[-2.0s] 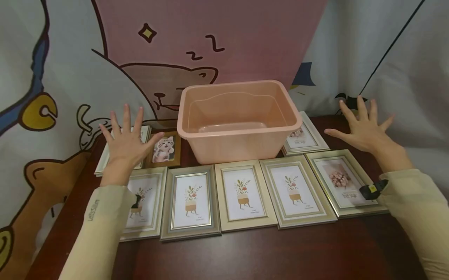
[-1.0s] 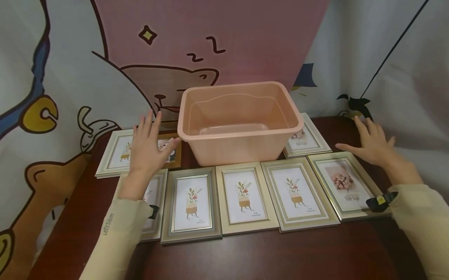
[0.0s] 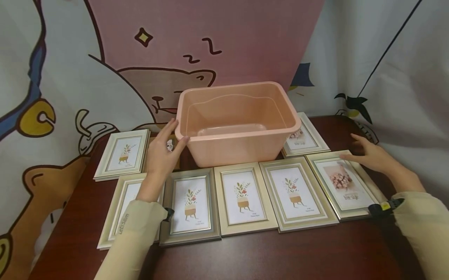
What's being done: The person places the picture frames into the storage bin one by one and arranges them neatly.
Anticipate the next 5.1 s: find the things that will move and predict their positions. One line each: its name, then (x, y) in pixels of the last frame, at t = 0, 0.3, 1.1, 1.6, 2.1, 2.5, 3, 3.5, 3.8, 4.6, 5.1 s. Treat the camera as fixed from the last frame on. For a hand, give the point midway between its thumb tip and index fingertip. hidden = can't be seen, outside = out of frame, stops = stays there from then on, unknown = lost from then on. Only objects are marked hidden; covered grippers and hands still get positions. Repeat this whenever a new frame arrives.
gold picture frame with pink bouquet photo: (342, 184) (342, 184) (343, 183) (348, 179) (357, 171) (362, 159) (362, 139) (362, 116) (361, 104) (332, 57) (315, 68)
left hand: (187, 127) (188, 127) (187, 128) (187, 129) (187, 129) (187, 129) (187, 129) (187, 129) (187, 129) (187, 129) (198, 132)
right hand: (354, 144) (355, 148) (355, 156) (363, 145) (381, 134) (398, 123) (417, 105) (424, 84) (426, 73) (411, 25) (377, 44)

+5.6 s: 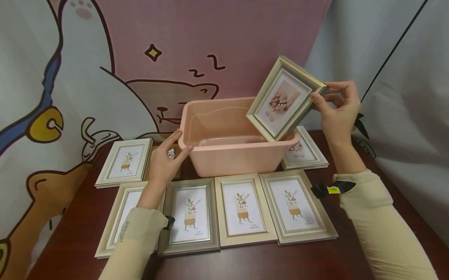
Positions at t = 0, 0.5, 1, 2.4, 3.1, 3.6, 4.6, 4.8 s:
gold picture frame with pink bouquet photo: (283, 100) (275, 112) (275, 119) (278, 127) stops
beige white-trimmed picture frame with plant print: (295, 205) (295, 205) (295, 205) (295, 205) (295, 205) (296, 207) (309, 194) (316, 191)
right hand: (324, 88) (309, 103) (299, 111) (305, 128) (314, 156) (307, 176) (335, 157) (346, 153)

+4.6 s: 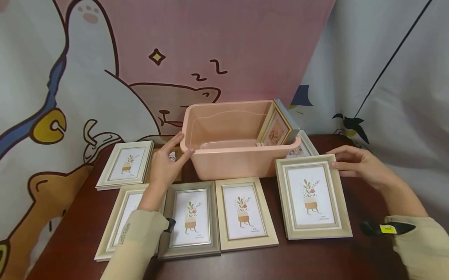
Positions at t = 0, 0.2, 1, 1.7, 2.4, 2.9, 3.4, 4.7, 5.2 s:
beige white-trimmed picture frame with plant print: (311, 195) (318, 192) (316, 146) (298, 95) (283, 91) (275, 102) (267, 117) (268, 130) (268, 130)
right hand: (335, 161) (346, 157) (369, 112) (364, 72) (338, 74) (320, 88) (303, 105) (289, 128) (290, 131)

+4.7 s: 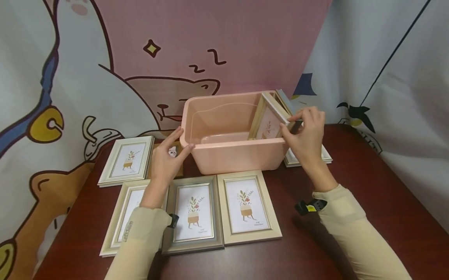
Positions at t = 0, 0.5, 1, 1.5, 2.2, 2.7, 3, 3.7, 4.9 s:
right hand: (291, 121) (292, 123) (299, 127) (302, 137) (292, 154) (281, 162) (276, 165) (267, 174) (265, 182)

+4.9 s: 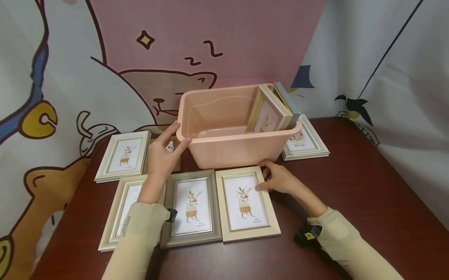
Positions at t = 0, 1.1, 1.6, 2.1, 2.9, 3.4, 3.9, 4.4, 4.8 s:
cream picture frame with plant print: (245, 202) (245, 205) (247, 203) (256, 191) (269, 139) (272, 83) (272, 80) (263, 106) (263, 115)
right hand: (263, 177) (263, 177) (267, 168) (283, 155) (322, 108) (338, 71) (324, 76) (298, 100) (286, 109)

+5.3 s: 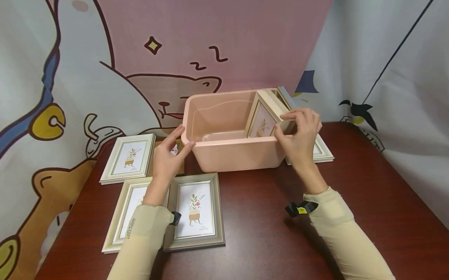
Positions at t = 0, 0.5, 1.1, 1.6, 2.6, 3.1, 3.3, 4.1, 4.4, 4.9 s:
white picture frame with pink bouquet photo: (319, 150) (319, 150) (319, 150) (319, 150) (301, 142) (306, 151) (306, 151) (308, 157) (312, 163) (319, 165)
right hand: (285, 119) (283, 122) (305, 114) (317, 106) (319, 131) (323, 137) (319, 135) (322, 140) (328, 141) (341, 137)

